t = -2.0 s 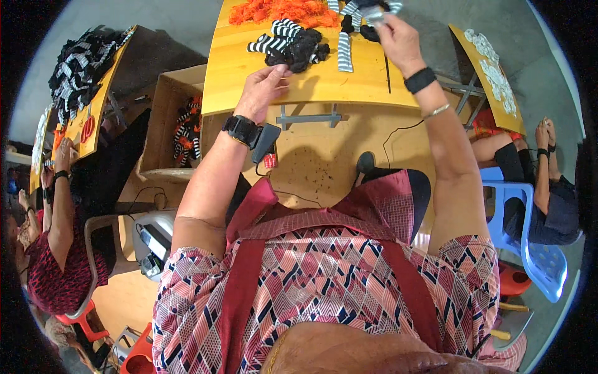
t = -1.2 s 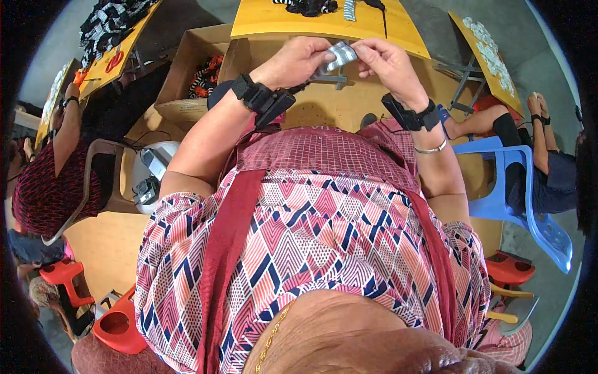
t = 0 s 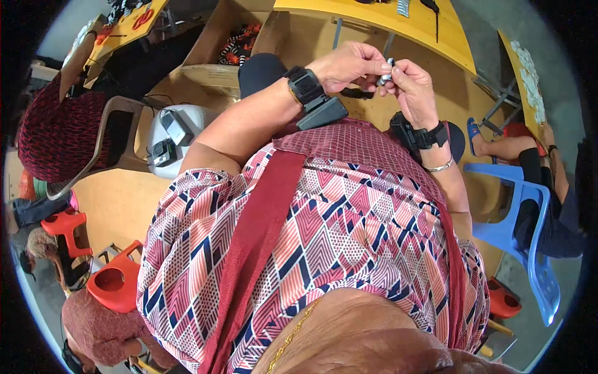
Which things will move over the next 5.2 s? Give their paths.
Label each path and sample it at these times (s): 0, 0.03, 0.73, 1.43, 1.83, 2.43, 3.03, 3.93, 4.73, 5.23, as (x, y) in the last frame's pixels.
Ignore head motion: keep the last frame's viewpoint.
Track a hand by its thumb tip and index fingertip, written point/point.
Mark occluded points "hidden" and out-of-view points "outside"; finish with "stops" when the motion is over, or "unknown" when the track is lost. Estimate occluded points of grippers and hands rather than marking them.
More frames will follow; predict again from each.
black-and-white striped doll leg with black boot: (384, 78) (383, 77) (397, 80) (408, 67) (396, 63) (387, 49) (390, 61) (399, 42) (404, 47) (379, 39)
left hand: (389, 64)/(387, 73) (389, 64)/(387, 72) (399, 59)/(392, 65) (385, 66)/(382, 65) (388, 61)/(387, 61) (392, 59)/(387, 54) (387, 52)/(390, 51) (391, 38)/(393, 42) (394, 37)/(397, 41) (380, 29)/(386, 38)
right hand: (395, 67)/(390, 70) (394, 66)/(390, 70) (402, 63)/(399, 66) (390, 76)/(391, 76) (390, 75)/(389, 79) (403, 59)/(399, 54) (398, 64)/(392, 61) (406, 51)/(402, 49) (406, 53)/(405, 47) (388, 43)/(383, 39)

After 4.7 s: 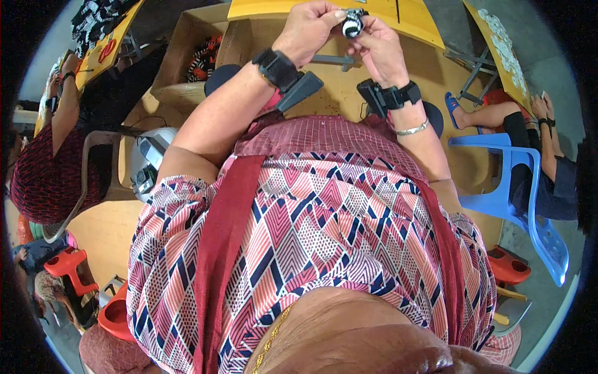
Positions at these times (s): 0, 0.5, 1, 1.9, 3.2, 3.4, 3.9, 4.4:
black-and-white striped doll leg with black boot: (353, 23) (324, 21) (340, 26) (348, 35) (347, 15) (348, 13) (343, 33) (348, 45)
left hand: (340, 16)/(344, 19) (323, 10)/(331, 19) (340, 8)/(339, 19) (338, 18)/(341, 25) (339, 9)/(341, 7) (340, 3)/(341, 2) (344, 15)/(348, 13) (352, 22)/(356, 25)
right hand: (356, 29)/(354, 24) (334, 23)/(328, 19) (344, 40)/(331, 32) (362, 30)/(354, 29) (356, 22)/(350, 14) (360, 23)/(352, 13) (355, 42)/(346, 38) (349, 62)/(340, 62)

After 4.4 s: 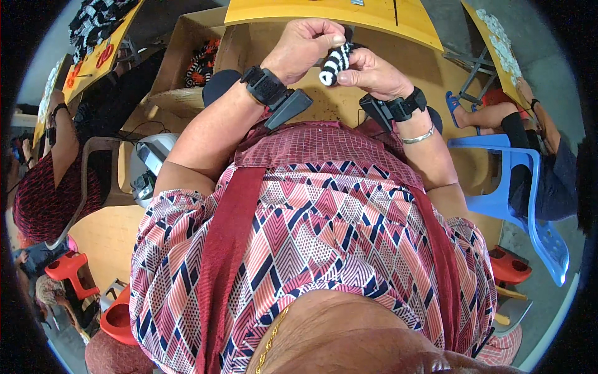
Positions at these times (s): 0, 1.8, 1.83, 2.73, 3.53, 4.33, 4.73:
black-and-white striped doll leg with black boot: (336, 61) (320, 35) (321, 36) (345, 84) (370, 80) (384, 75) (372, 83)
left hand: (341, 37)/(344, 39) (311, 20)/(312, 28) (312, 20)/(312, 29) (342, 41)/(346, 43) (365, 52)/(359, 47) (390, 43)/(386, 29) (369, 65)/(370, 52)
right hand: (338, 78)/(329, 78) (364, 44)/(366, 27) (360, 46)/(361, 27) (350, 50)/(347, 42) (377, 53)/(374, 35) (379, 52)/(382, 46) (370, 54)/(376, 53)

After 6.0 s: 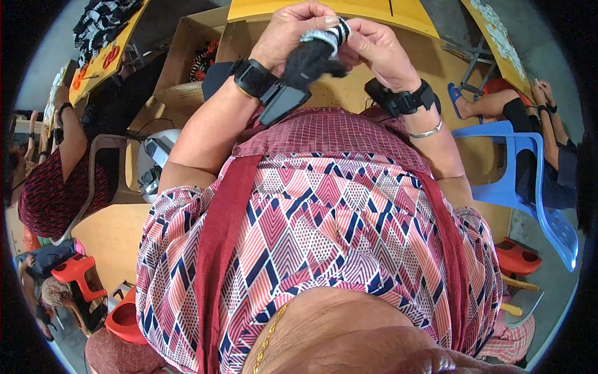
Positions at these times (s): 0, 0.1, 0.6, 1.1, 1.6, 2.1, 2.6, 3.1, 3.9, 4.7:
black-and-white striped doll leg with black boot: (319, 49) (322, 62) (332, 39) (339, 39) (345, 54) outside outside stops
black-and-white striped doll leg with black boot: outside outside outside outside outside outside outside (334, 39) (340, 55) (341, 51)
left hand: (327, 19)/(331, 21) (335, 24)/(339, 25) (343, 28)/(350, 21) (332, 5)/(340, 1) (336, 2)/(331, 18) outside outside outside outside outside
right hand: (347, 41)/(338, 41) (345, 49)/(339, 48) (350, 25)/(347, 26) (366, 8)/(364, 8) (334, 7)/(344, 8) outside outside outside outside outside

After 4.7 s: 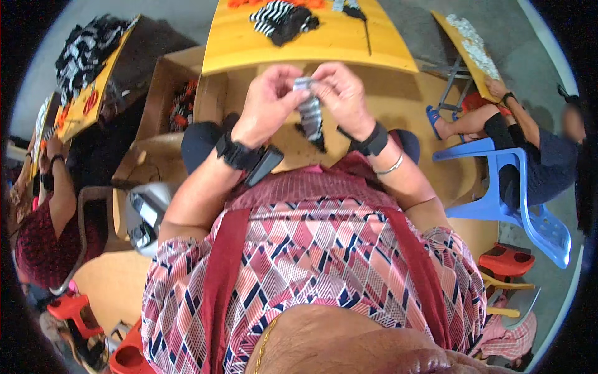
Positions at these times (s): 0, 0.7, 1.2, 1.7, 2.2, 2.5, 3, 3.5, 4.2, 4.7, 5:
black-and-white striped doll leg with black boot: (310, 114) (298, 110) (298, 111) (296, 111) (296, 114) (297, 118) (296, 120) (298, 126) (310, 126) (290, 125) (308, 131)
left hand: (304, 95)/(299, 84) (293, 95)/(288, 81) (293, 97)/(288, 79) (291, 98)/(286, 78) (289, 101)/(285, 80) (288, 102)/(284, 82) (286, 102)/(284, 84) (289, 108)/(289, 94) (288, 125)/(285, 120) (288, 112)/(285, 107) (294, 112)/(293, 109)
right hand: (313, 89)/(315, 82) (304, 92)/(299, 86) (302, 91)/(294, 83) (300, 92)/(292, 84) (298, 94)/(290, 85) (297, 95)/(288, 87) (293, 98)/(285, 92) (295, 101)/(293, 96) (291, 107)/(291, 107) (296, 102)/(294, 104) (303, 93)/(300, 98)

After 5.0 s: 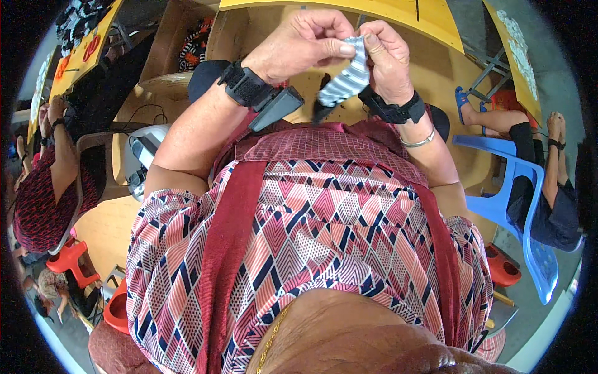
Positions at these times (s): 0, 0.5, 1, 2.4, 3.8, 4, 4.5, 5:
black-and-white striped doll leg with black boot: (347, 83) (311, 58) (365, 74) (340, 11) (346, 24) (357, 27) (331, 28) (337, 13)
left hand: (355, 52)/(352, 49) (339, 29)/(339, 8) (349, 49)/outside outside (330, 19)/(338, 12) (339, 28)/(345, 11) (313, 9)/outside (314, 1)/outside
right hand: (363, 35)/(358, 39) (346, 43)/(344, 40) (361, 36)/(363, 33) (339, 25)/(340, 18) (358, 5)/outside (360, 7)/(363, 0) (343, 22)/(333, 11) (346, 12)/(349, 5)

